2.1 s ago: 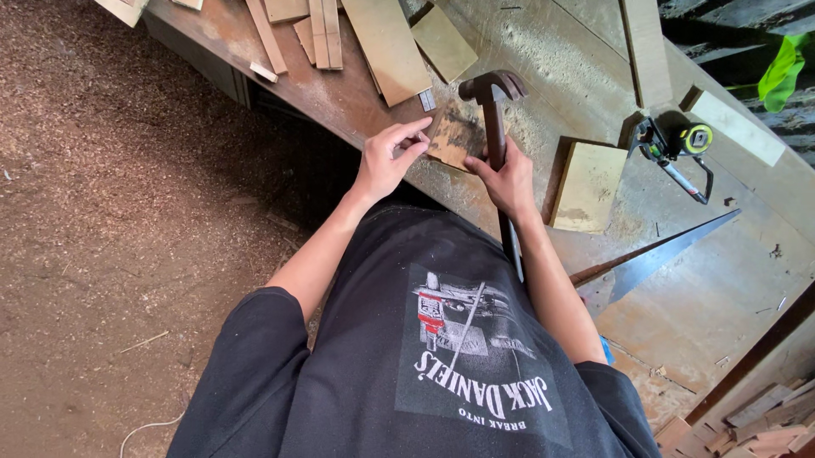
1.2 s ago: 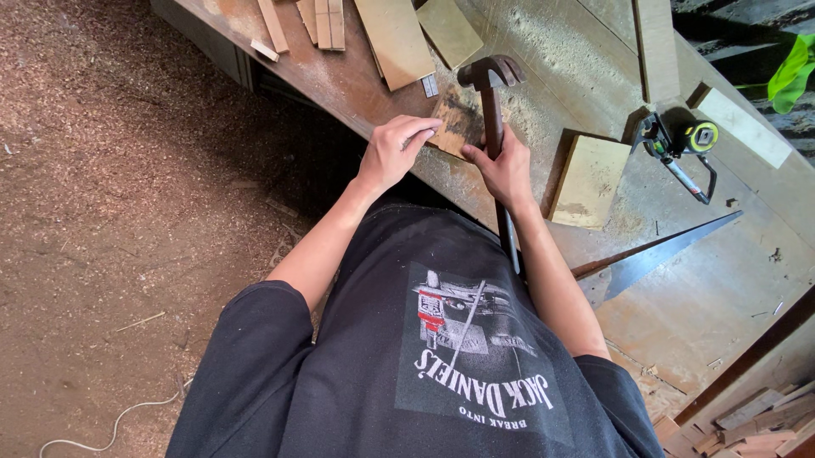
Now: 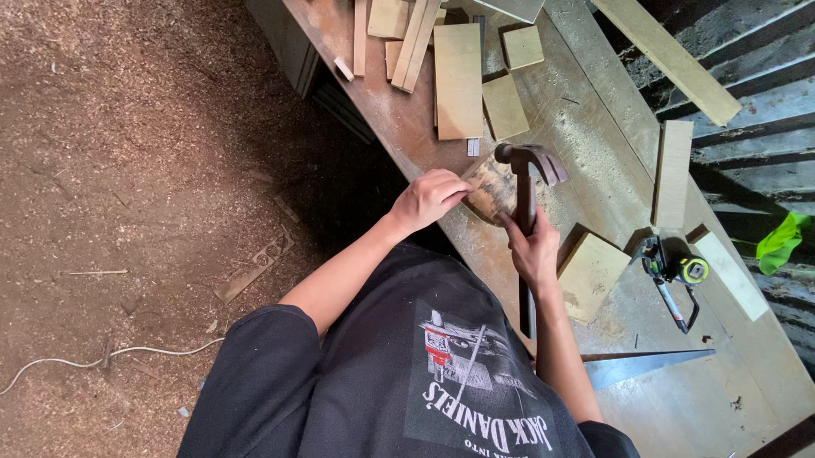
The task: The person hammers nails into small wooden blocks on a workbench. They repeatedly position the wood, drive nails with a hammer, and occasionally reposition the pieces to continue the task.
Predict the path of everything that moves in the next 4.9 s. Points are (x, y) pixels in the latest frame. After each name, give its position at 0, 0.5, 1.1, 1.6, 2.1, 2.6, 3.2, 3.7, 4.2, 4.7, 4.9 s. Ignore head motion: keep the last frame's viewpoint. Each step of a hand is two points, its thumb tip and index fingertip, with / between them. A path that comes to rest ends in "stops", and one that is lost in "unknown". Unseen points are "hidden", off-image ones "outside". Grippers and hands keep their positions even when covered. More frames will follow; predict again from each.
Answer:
claw hammer: (526, 200) (519, 232) (541, 219) (530, 222) (529, 224) (519, 241) (532, 219) (520, 199) (512, 199) stops
right hand: (504, 218)/(518, 223) (504, 241)/(514, 252) (526, 226)/(527, 235) (516, 234)/(522, 244) (514, 235)/(522, 248) (508, 251)/(524, 258) (513, 231)/(516, 242) (491, 211)/(507, 217) (480, 204)/(500, 214) stops

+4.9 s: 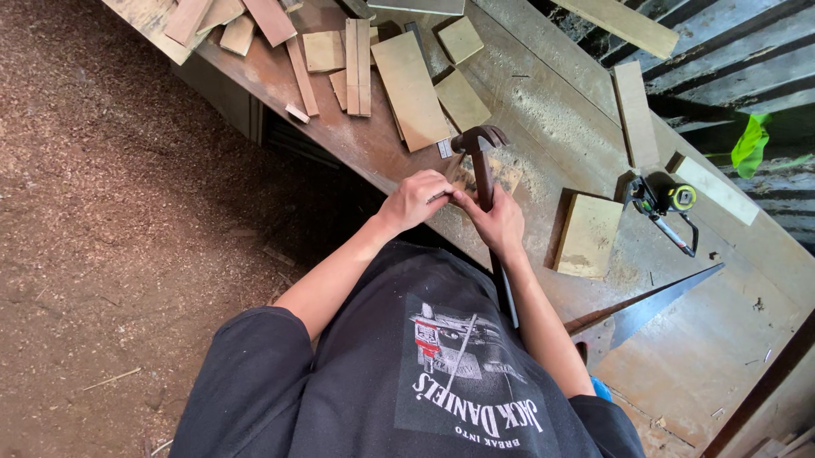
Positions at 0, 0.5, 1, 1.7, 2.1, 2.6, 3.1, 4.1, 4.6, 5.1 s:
claw hammer: (484, 181) (483, 181) (481, 179) (476, 175) (470, 176) (468, 177) (469, 177) (476, 183) (496, 189) (516, 213)
small metal nails: (439, 196) (436, 195) (437, 194) (430, 185) (425, 183) (421, 182) (423, 184) (433, 189) (440, 193) (441, 185)
left hand: (448, 199)/(449, 191) (446, 199)/(446, 189) (445, 198)/(444, 186) (438, 191)/(437, 183) (433, 191)/(431, 182) (431, 192)/(433, 181) (432, 192)/(434, 182) (443, 199)/(444, 188) (452, 200)/(452, 191) (457, 192)/(456, 186)
right hand: (455, 196)/(481, 202) (453, 196)/(479, 202) (455, 192)/(479, 200) (449, 188)/(472, 200) (442, 186)/(469, 204) (440, 189)/(468, 204) (441, 190)/(466, 203) (449, 196)/(477, 207) (482, 204)/(494, 202) (510, 222)/(513, 230)

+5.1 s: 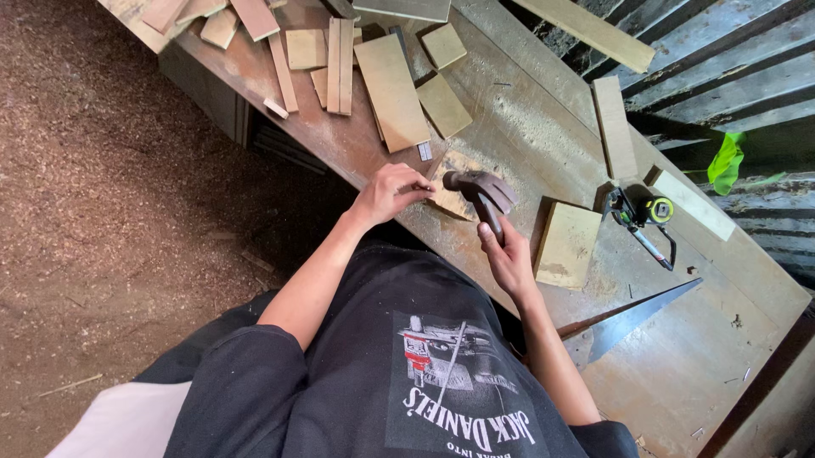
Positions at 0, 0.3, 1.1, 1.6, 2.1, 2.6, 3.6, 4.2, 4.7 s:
claw hammer: (488, 216) (483, 208) (474, 209) (473, 209) (472, 212) (469, 213) (472, 209) (470, 214) (456, 212)
left hand: (431, 196)/(430, 189) (433, 189)/(429, 181) (431, 186)/(431, 181) (429, 185)/(429, 180) (426, 188)/(429, 180) (424, 190)/(426, 183) (421, 191)/(420, 187) (418, 193)/(416, 187) (412, 188)/(413, 177)
right hand: (481, 225)/(485, 233) (484, 219)/(483, 230) (472, 219)/(478, 232) (471, 220)/(480, 233) (471, 223)/(480, 234) (468, 225)/(477, 234) (481, 218)/(476, 238) (478, 223)/(477, 240) (461, 226)/(455, 238)

